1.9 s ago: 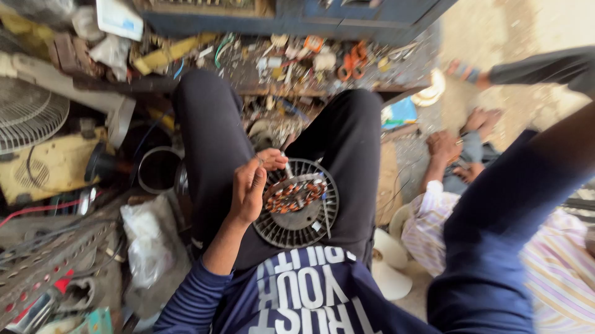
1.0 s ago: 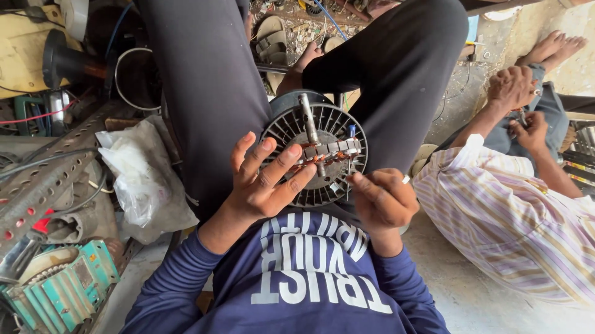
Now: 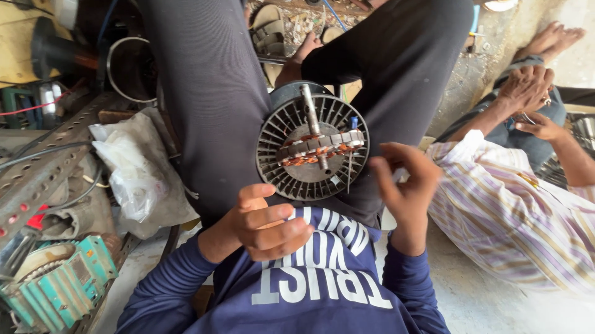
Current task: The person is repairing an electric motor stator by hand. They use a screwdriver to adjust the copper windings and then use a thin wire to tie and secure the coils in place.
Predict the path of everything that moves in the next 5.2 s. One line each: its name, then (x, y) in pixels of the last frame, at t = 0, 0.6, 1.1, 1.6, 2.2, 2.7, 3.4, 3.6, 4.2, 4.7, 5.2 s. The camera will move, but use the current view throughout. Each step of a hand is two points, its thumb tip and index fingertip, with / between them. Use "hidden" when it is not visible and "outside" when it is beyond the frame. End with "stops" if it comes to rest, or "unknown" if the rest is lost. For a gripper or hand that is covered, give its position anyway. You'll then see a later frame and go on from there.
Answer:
copper-wound motor stator with steel shaft: (320, 148) (319, 155) (321, 152) (320, 151) (321, 149) (321, 147) (259, 116) (250, 111) (276, 113) (289, 116) (311, 114)
blue-handled screwdriver: (352, 144) (385, 155) (439, 146) (421, 128) (410, 170) (421, 157) (356, 118) (393, 106) (371, 111) (390, 113) (367, 125)
left hand: (318, 225)/(315, 234) (320, 163)/(302, 125) (336, 165)/(328, 120) (334, 155)/(327, 120) (330, 146)/(326, 114) (331, 142)/(328, 115) unknown
right hand: (373, 158)/(382, 149) (377, 182)/(380, 163) (382, 152)/(401, 142) (364, 133)/(380, 108) (357, 147)/(367, 147) (368, 144)/(386, 141) (355, 135)/(356, 126) (387, 122)/(385, 116) (372, 126)/(371, 123) (380, 138)/(378, 134) (359, 145)/(359, 146)

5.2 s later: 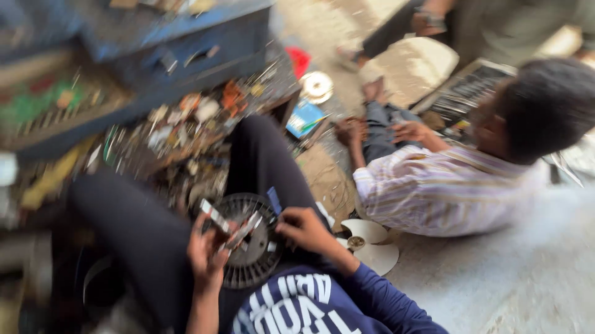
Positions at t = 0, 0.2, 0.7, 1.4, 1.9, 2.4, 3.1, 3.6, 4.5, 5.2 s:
blue-handled screwdriver: (278, 212) (282, 213) (284, 208) (283, 258) (269, 255) (270, 234) (265, 192) (272, 237) (285, 208) (272, 222)
left hand: (224, 249)/(209, 210) (230, 264)/(208, 217) (245, 273)/(217, 216) (249, 264)/(217, 212) (250, 264)/(218, 212) (249, 261)/(217, 210) (247, 256)/(217, 208) (248, 256)/(216, 208) (258, 259)/(222, 225) (257, 261)/(247, 237)
right hand: (278, 228)/(280, 228) (284, 229)/(285, 229) (287, 222)/(288, 221) (272, 258)/(276, 248) (257, 253)/(263, 244) (259, 233)/(258, 232) (263, 204)/(260, 205) (262, 235)/(261, 230) (288, 220)/(294, 217) (278, 228)/(285, 225)

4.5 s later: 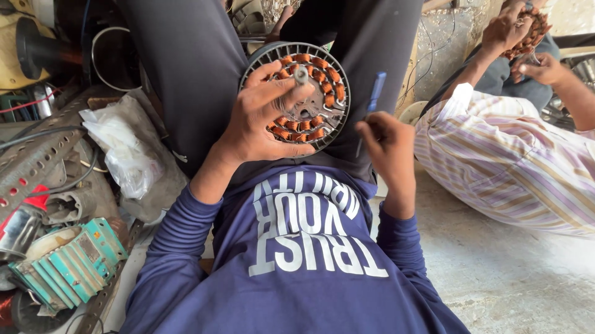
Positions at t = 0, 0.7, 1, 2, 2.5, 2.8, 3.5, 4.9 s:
copper-wound motor stator with steel shaft: (302, 100) (297, 93) (299, 93) (295, 94) (293, 89) (294, 92) (297, 97) (294, 92)
blue-handled screwdriver: (371, 109) (347, 116) (343, 109) stops
left hand: (314, 149)/(310, 89) (303, 144)/(316, 116) (300, 129)/(290, 110) (297, 135)/(289, 111) (291, 131)/(283, 128) (293, 123)/(284, 119) (321, 113)/(317, 98) (291, 118)/(292, 112)
right hand: (360, 123)/(366, 124) (346, 125)/(354, 126) (355, 125)/(363, 125) (349, 110)/(355, 118) (363, 103)/(363, 115) (363, 104)/(363, 116) (363, 105)/(363, 116) (318, 114)/(324, 106)

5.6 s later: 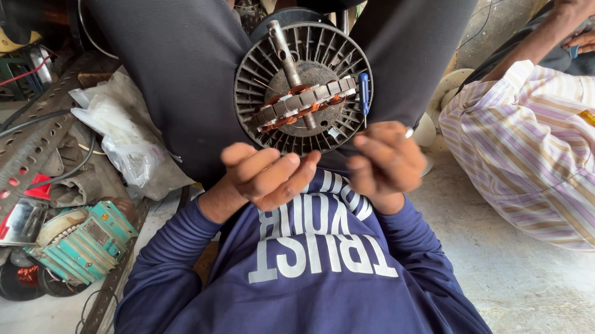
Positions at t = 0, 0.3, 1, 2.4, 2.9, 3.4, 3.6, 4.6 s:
copper-wound motor stator with steel shaft: (303, 102) (303, 102) (303, 102) (302, 116) (308, 109) (313, 98) (318, 101) (327, 101)
small razor blade: hidden hidden hidden hidden hidden hidden (347, 134) (327, 140)
left hand: (316, 154)/(317, 157) (337, 160)/(337, 150) (336, 139)/(344, 126) (324, 158)/(315, 145) (316, 140)/(305, 132) (314, 146)/(306, 136) (318, 149)/(311, 146) (309, 144)/(312, 146)
right hand: (353, 145)/(360, 135) (392, 128)/(393, 121) (382, 119)/(390, 122) outside unknown

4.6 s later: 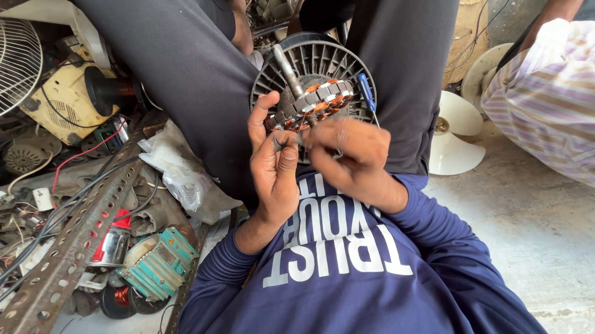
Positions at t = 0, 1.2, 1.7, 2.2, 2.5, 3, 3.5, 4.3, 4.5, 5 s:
small razor blade: (305, 137) (302, 138) (303, 124) (297, 134) (293, 136) (298, 119) (329, 125) (336, 135) (327, 133) (307, 139)
left hand: (290, 145)/(302, 147) (287, 143)/(300, 147) (285, 141)/(302, 141) (286, 141)/(299, 146) (284, 140)/(297, 149) (289, 144)/(300, 146) (304, 151)/(294, 138) (299, 140)/(288, 136) (301, 145)/(289, 140) (294, 142)/(305, 147)
right hand: (316, 139)/(313, 134) (314, 133)/(310, 127) (315, 127)/(309, 118) (311, 134)/(306, 128) (309, 138)/(303, 131) (317, 125)/(310, 121) (336, 128)/(338, 124) (338, 135)/(343, 129) (330, 131)/(335, 121) (319, 137)/(315, 129)

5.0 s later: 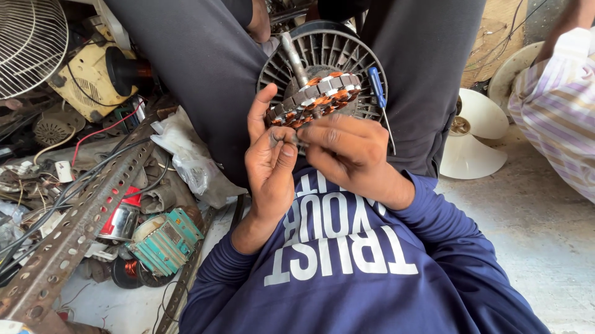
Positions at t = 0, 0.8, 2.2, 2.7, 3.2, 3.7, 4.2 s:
copper-wound motor stator with steel shaft: (312, 99) (307, 97) (298, 96) stops
small razor blade: (299, 139) (302, 117) (292, 117) (342, 124) (339, 113) stops
left hand: (290, 141)/(301, 146) (283, 143)/(297, 145) (281, 142)/(293, 147) (293, 152)/(278, 140) (288, 160)/(271, 153) (303, 161)/(285, 146) (286, 155)/(273, 138)
right hand: (313, 138)/(308, 130) (312, 128)/(301, 116) (308, 125)/(295, 115) (347, 127)/(348, 114) (304, 133)/(300, 121) (305, 139)/(303, 131) (311, 134)/(313, 130)

